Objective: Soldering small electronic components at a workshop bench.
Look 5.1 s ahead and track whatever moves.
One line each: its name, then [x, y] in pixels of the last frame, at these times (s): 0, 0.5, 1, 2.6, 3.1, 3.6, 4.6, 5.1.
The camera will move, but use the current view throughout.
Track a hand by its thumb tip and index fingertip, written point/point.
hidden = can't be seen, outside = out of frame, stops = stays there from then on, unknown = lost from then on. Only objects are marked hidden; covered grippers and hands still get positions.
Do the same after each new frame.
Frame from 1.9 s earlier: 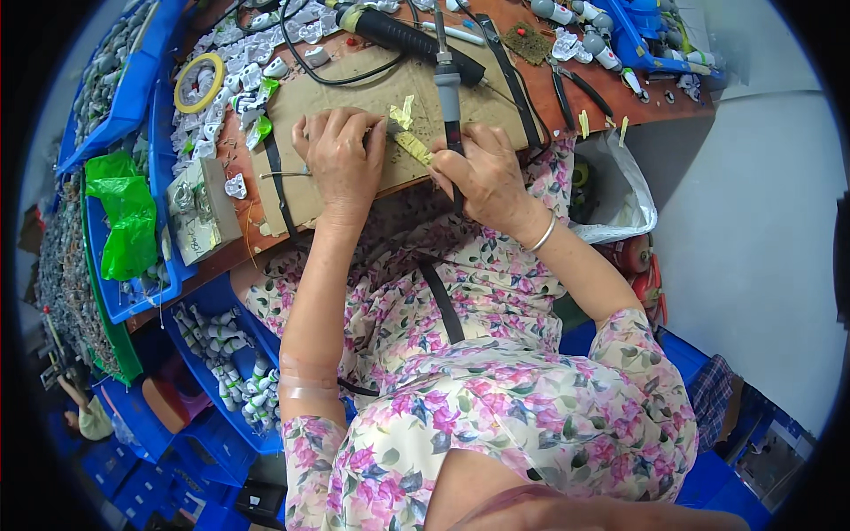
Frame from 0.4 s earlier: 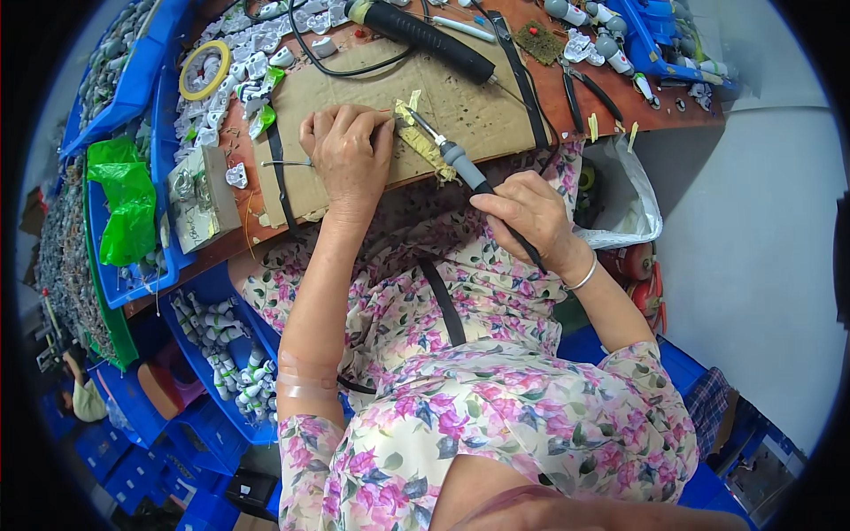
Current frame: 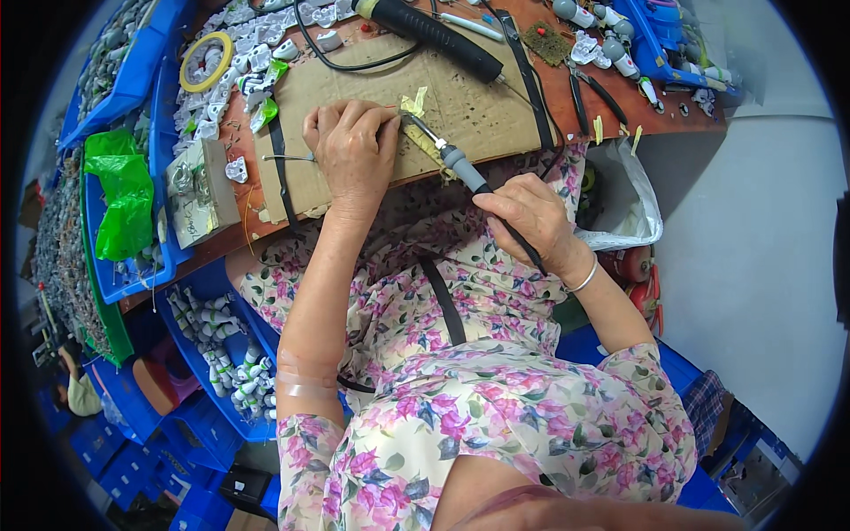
gray and black soldering iron: [467, 173] [468, 173] [466, 171] [468, 169] [466, 170] [469, 169] [471, 162] [508, 46]
right hand: [494, 215]/[480, 197] [495, 213]/[480, 198] [496, 214]/[479, 197] [503, 212]/[478, 196] [502, 214]/[475, 199] [503, 212]/[479, 196] [502, 209]/[481, 192] [501, 108]/[501, 82]

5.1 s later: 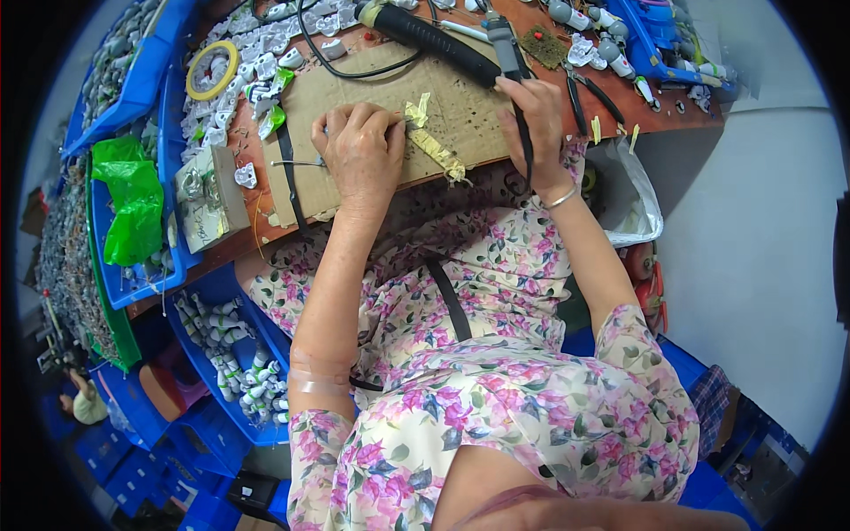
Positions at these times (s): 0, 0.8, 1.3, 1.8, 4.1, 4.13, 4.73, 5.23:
right hand: [501, 111]/[500, 86] outside outside [435, 106]/[420, 97] [419, 116]/[419, 106] [419, 116]/[419, 107] [428, 121]/[428, 111] [431, 123]/[430, 106]

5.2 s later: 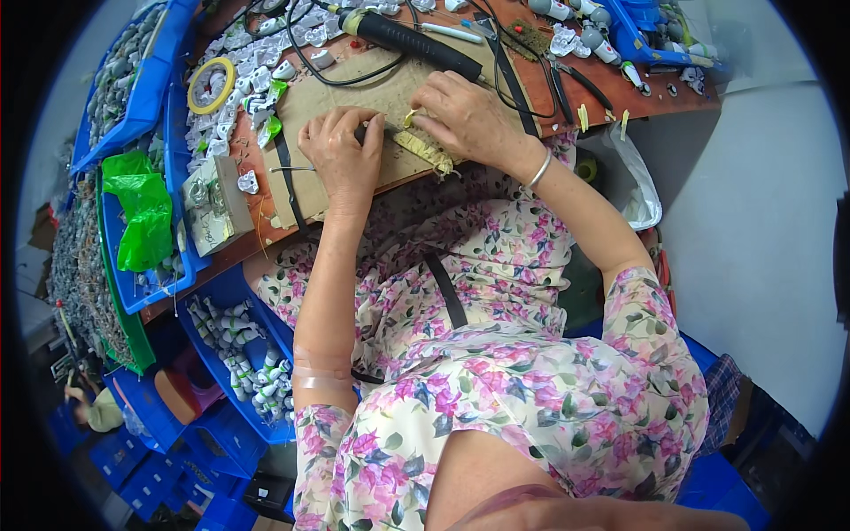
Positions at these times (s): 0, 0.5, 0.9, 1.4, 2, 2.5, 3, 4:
right hand: [419, 122]/[416, 106] [401, 121]/[400, 105] [397, 121]/[399, 109] [396, 122]/[400, 110] [396, 119]/[400, 111] [395, 119]/[400, 111] [417, 139]/[426, 122] [428, 154]/[439, 142]

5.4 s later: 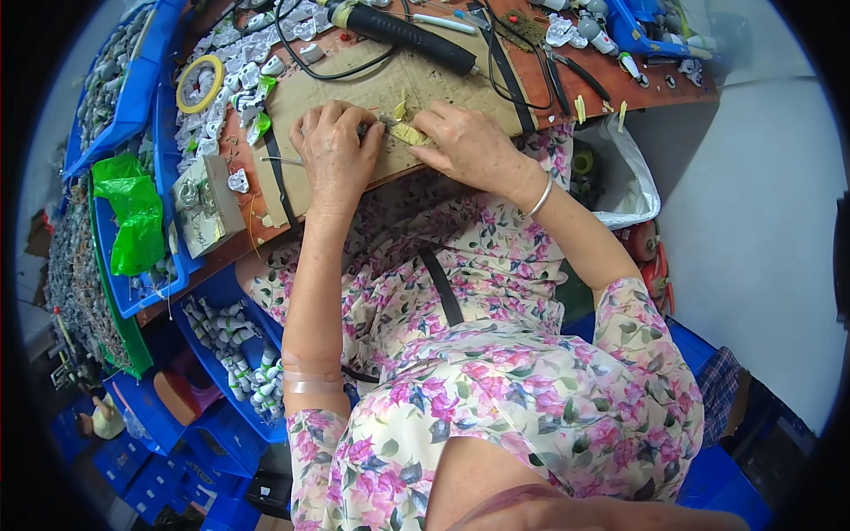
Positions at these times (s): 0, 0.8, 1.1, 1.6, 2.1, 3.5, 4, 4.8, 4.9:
gray and black soldering iron: hidden hidden hidden hidden hidden hidden hidden [328, 48] [311, 77]
right hand: [419, 150]/[423, 129] [421, 150]/[420, 128] [419, 150]/[421, 139] [403, 126]/[407, 117] [396, 118]/[398, 110] [409, 145]/[414, 132] outside [385, 25]/[366, 27] [356, 52]/[340, 56]

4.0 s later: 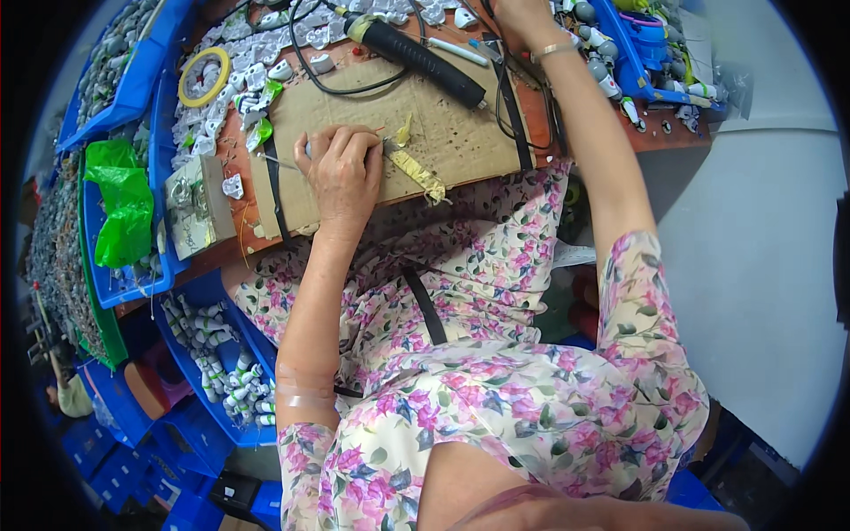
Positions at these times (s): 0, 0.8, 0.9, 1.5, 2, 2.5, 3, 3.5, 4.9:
gray and black soldering iron: hidden [334, 68] [313, 96] [269, 126] [268, 148] [271, 146] [269, 146] [266, 145] [450, 183]
small gray plastic part with wires: [309, 149] [319, 145] [325, 145] [329, 138] [322, 156] [327, 155] [333, 152] [338, 148] [307, 153]
left hand: [372, 146]/[370, 146] [379, 143]/[375, 141] [380, 140]/[378, 138] [384, 137]/[385, 127] [383, 140]/[375, 119] [399, 142]/[376, 113] [404, 144]/[374, 116] [408, 141]/[390, 119] [371, 149]/[368, 147]
right hand: outside [395, 53]/[375, 51] [362, 76]/[345, 77] [310, 138]/[300, 121] [308, 156]/[294, 142] [305, 155]/[292, 137] [307, 158]/[295, 137] [305, 157]/[292, 137] [488, 216]/[467, 206]

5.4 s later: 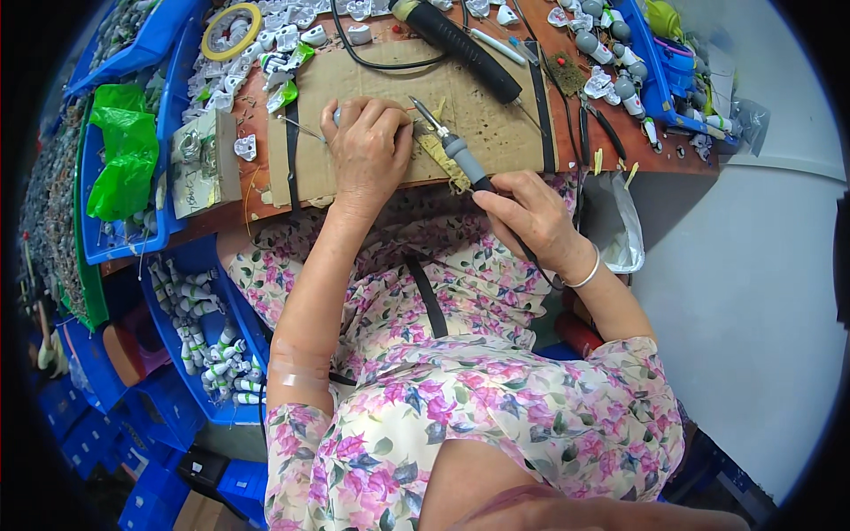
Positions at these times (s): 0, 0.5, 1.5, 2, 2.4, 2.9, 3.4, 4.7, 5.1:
gray and black soldering iron: [469, 163] [472, 179] [474, 180] [474, 179] [477, 181] [475, 129] [287, 91] [426, 76] [473, 180]
right hand: [498, 213]/[481, 194] [506, 225]/[484, 210] [506, 224]/[486, 207] [506, 226]/[485, 209] [511, 228]/[487, 211] [506, 184]/[497, 160] [325, 89]/[312, 84] [464, 115]/[455, 89] [495, 222]/[491, 202]

